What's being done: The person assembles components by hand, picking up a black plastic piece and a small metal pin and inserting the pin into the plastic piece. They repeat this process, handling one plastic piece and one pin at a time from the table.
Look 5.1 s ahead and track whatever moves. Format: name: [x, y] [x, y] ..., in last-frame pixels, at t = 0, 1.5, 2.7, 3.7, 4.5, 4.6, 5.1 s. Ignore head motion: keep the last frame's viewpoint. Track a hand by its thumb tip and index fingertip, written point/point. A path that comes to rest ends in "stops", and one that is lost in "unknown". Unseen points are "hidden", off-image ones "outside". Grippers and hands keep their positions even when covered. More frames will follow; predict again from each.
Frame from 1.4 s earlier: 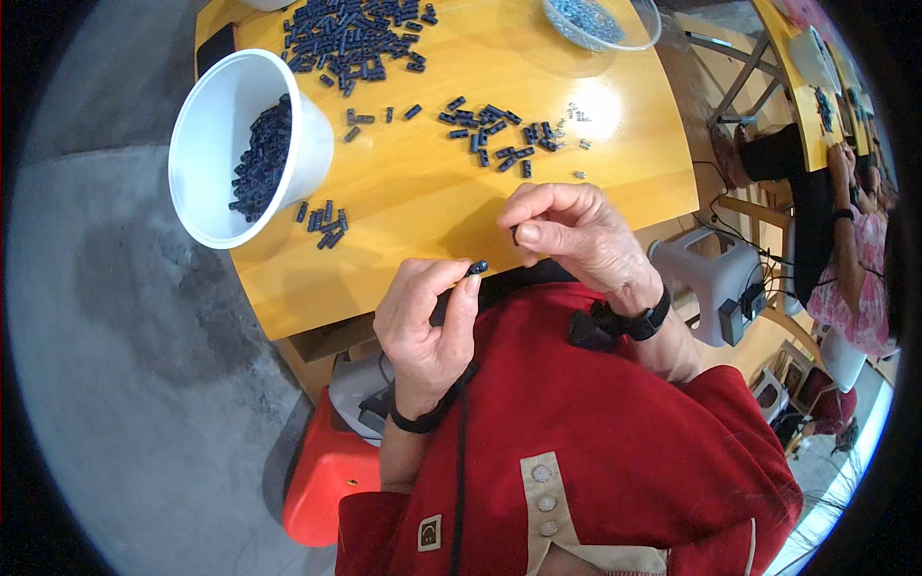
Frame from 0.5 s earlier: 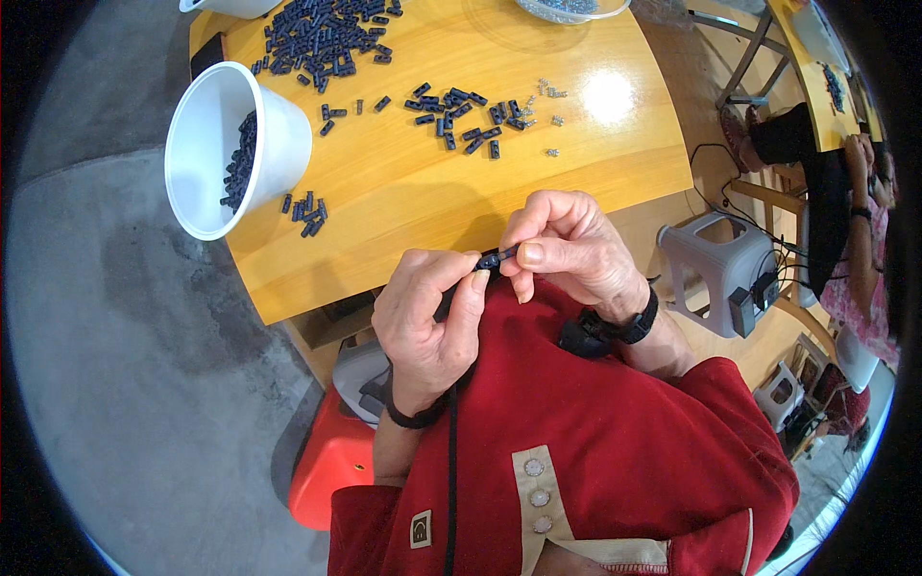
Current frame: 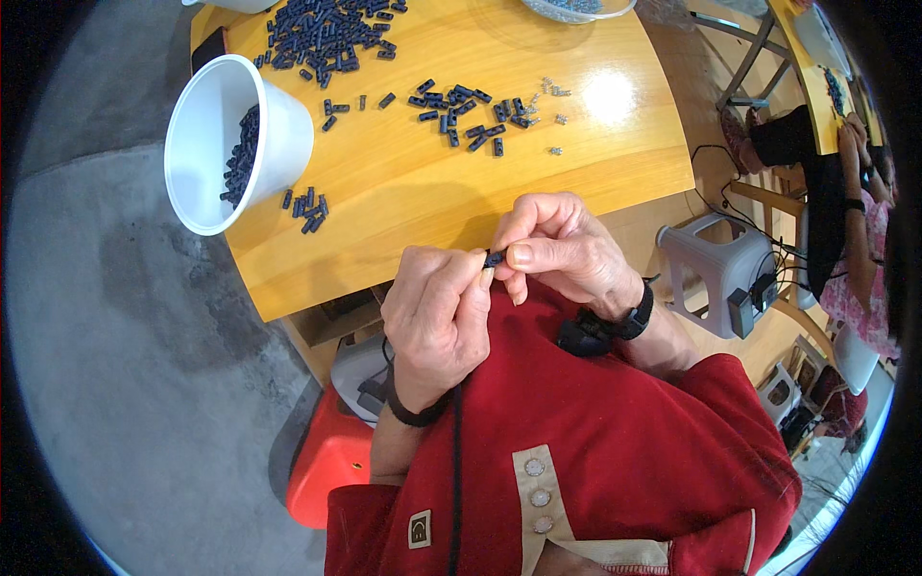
black plastic piece: [491, 259] hidden hidden [317, 223] stops
black plastic piece: [498, 145] [498, 145] [498, 145] [485, 253] [477, 250] [478, 252] [486, 244]
small metal pin: [556, 151] [556, 151] [556, 151] [556, 151] [550, 154] [551, 146] [547, 130]
left hand: [479, 266]/[482, 254] [482, 288]/[484, 270] [314, 209]/[305, 202] [469, 263]/[474, 239] [467, 261]/[463, 250] [469, 262]/[465, 251] [476, 253]/[472, 241]
right hand: [517, 248]/[509, 249] [485, 279]/[464, 276] [510, 165]/[522, 158] [499, 259]/[495, 251] [559, 162]/[562, 154] [560, 155]/[566, 147] [565, 165]/[573, 159]

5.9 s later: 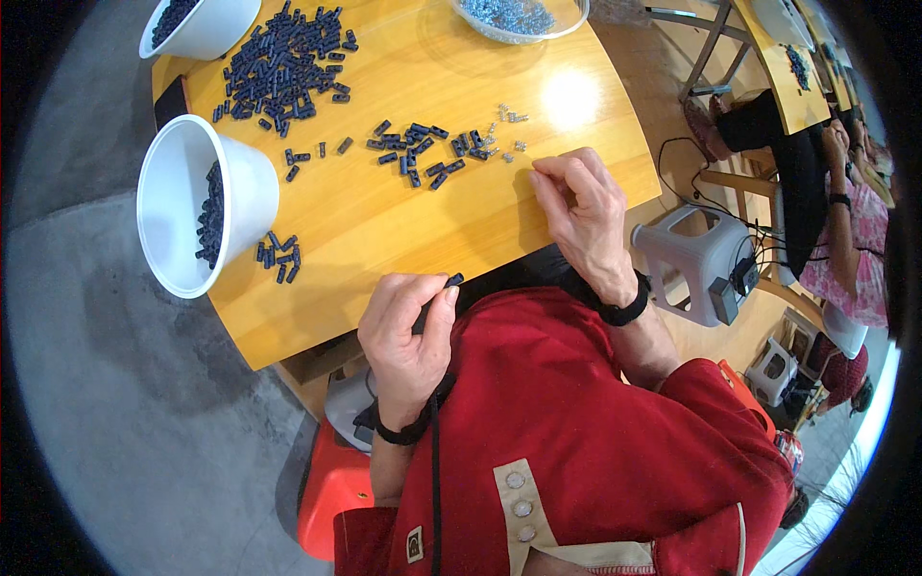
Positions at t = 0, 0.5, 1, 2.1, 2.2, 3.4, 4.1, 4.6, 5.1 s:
black plastic piece: [454, 281] [453, 282] [456, 285] [460, 308] [461, 307] [471, 301] [471, 307] [474, 308] [479, 303]
small metal pin: [519, 145] [518, 148] hidden [483, 306] [482, 305] [479, 303] [485, 309] stops
left hand: [446, 290]/[440, 281] [445, 289]/[442, 281] [447, 294]/[441, 285] [450, 316]/[443, 307] [449, 315]/[443, 307] [456, 312]/[454, 306] [461, 312]/[452, 307] [464, 311]/[456, 307] [464, 312]/[465, 305]
right hand: [536, 176]/[543, 168] [525, 157]/[530, 154] [532, 185]/[529, 182] [498, 301]/[493, 264] [497, 302]/[492, 262] [493, 298]/[494, 265] [496, 299]/[499, 257] [499, 299]/[503, 257] [498, 302]/[500, 266]

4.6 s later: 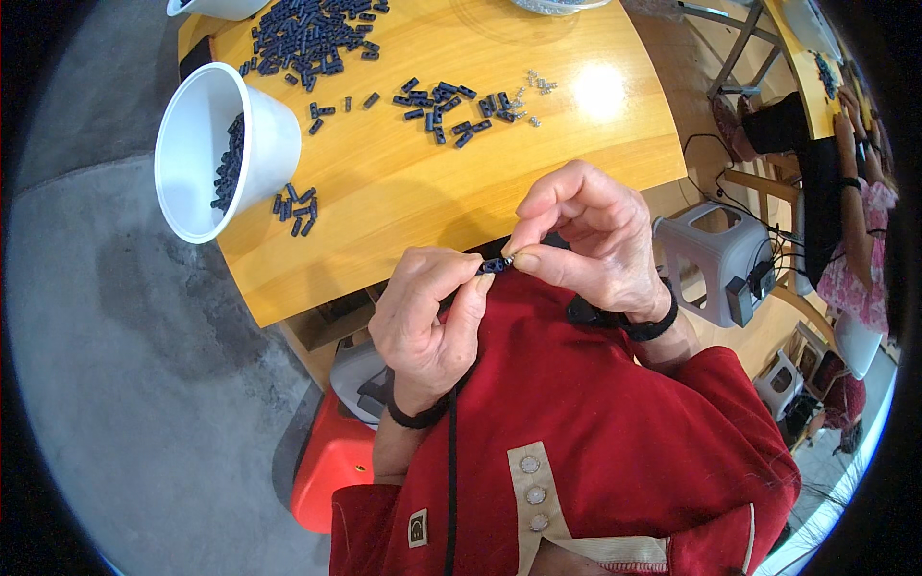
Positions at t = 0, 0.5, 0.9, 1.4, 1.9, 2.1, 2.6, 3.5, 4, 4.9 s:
black plastic piece: [491, 266] [496, 262] [507, 279] [482, 247] [461, 239] [454, 232] [447, 222] [476, 268] [479, 275] [483, 274]
black plastic cover piece: [490, 104] [490, 104] [490, 104] [490, 104] [490, 104] [490, 104] [490, 104] [496, 263] [503, 271] [504, 268]
left hand: [481, 269]/[473, 260] [480, 269]/[482, 260] [491, 278]/[494, 270] [467, 256]/[469, 240] [453, 249]/[447, 237] [446, 241]/[439, 229] [438, 232]/[432, 218] [465, 273]/[459, 260] [465, 281]/[465, 272] [472, 279]/[467, 269]
right hand: [518, 255]/[525, 211] [516, 261]/[521, 222] [524, 272]/[492, 229] [490, 258]/[499, 250] [517, 108]/[517, 99] [503, 107]/[504, 97] [500, 108]/[500, 98] [512, 271]/[513, 253] [523, 276]/[522, 260] [520, 283]/[527, 266]

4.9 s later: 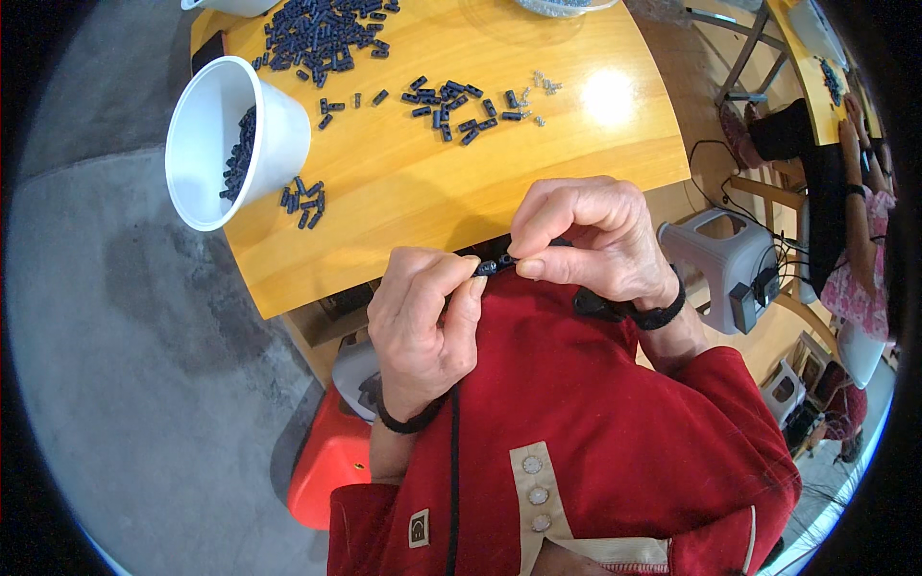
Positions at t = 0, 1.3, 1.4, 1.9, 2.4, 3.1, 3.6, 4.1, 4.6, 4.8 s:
black plastic piece: [486, 268] [491, 269] [501, 264] hidden hidden [336, 225] [327, 214] stops
left hand: [475, 273]/[470, 262] [476, 278]/[476, 263] [481, 276]/[486, 259] [480, 270]/[485, 252] [480, 282]/[482, 264] [344, 234]/[334, 226] [331, 226]/[318, 216] [423, 220]/[411, 199] [429, 212]/[423, 188] [427, 212]/[423, 189]
right hand: [522, 277]/[529, 260] [527, 232]/[498, 243] [521, 243]/[487, 254] [504, 255]/[491, 269] [485, 277]/[467, 274] [460, 244]/[460, 234] [506, 136]/[512, 130] [487, 157]/[481, 124] [489, 143]/[462, 94] [497, 159]/[466, 114]

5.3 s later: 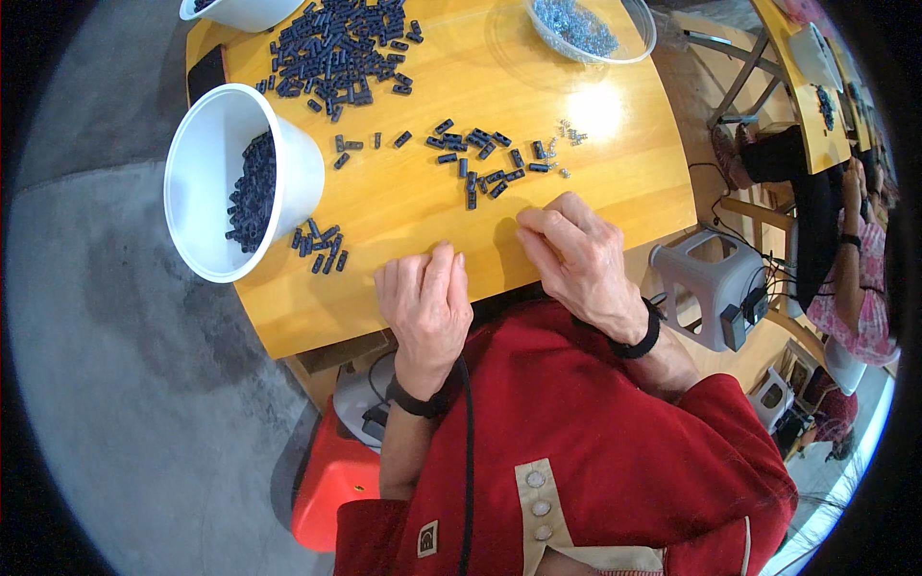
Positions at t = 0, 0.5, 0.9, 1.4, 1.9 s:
black plastic piece: [471, 200] [473, 200] [490, 255] [511, 303] [517, 317]
left hand: [451, 258]/[449, 246] [458, 267]/[455, 254] [457, 279]/[453, 265] [489, 306]/[494, 293] [497, 317]/[492, 302]
right hand: [525, 237]/[527, 227] [470, 209]/[489, 207] [499, 261]/[496, 255] [521, 300]/[516, 292] [541, 295]/[527, 299]

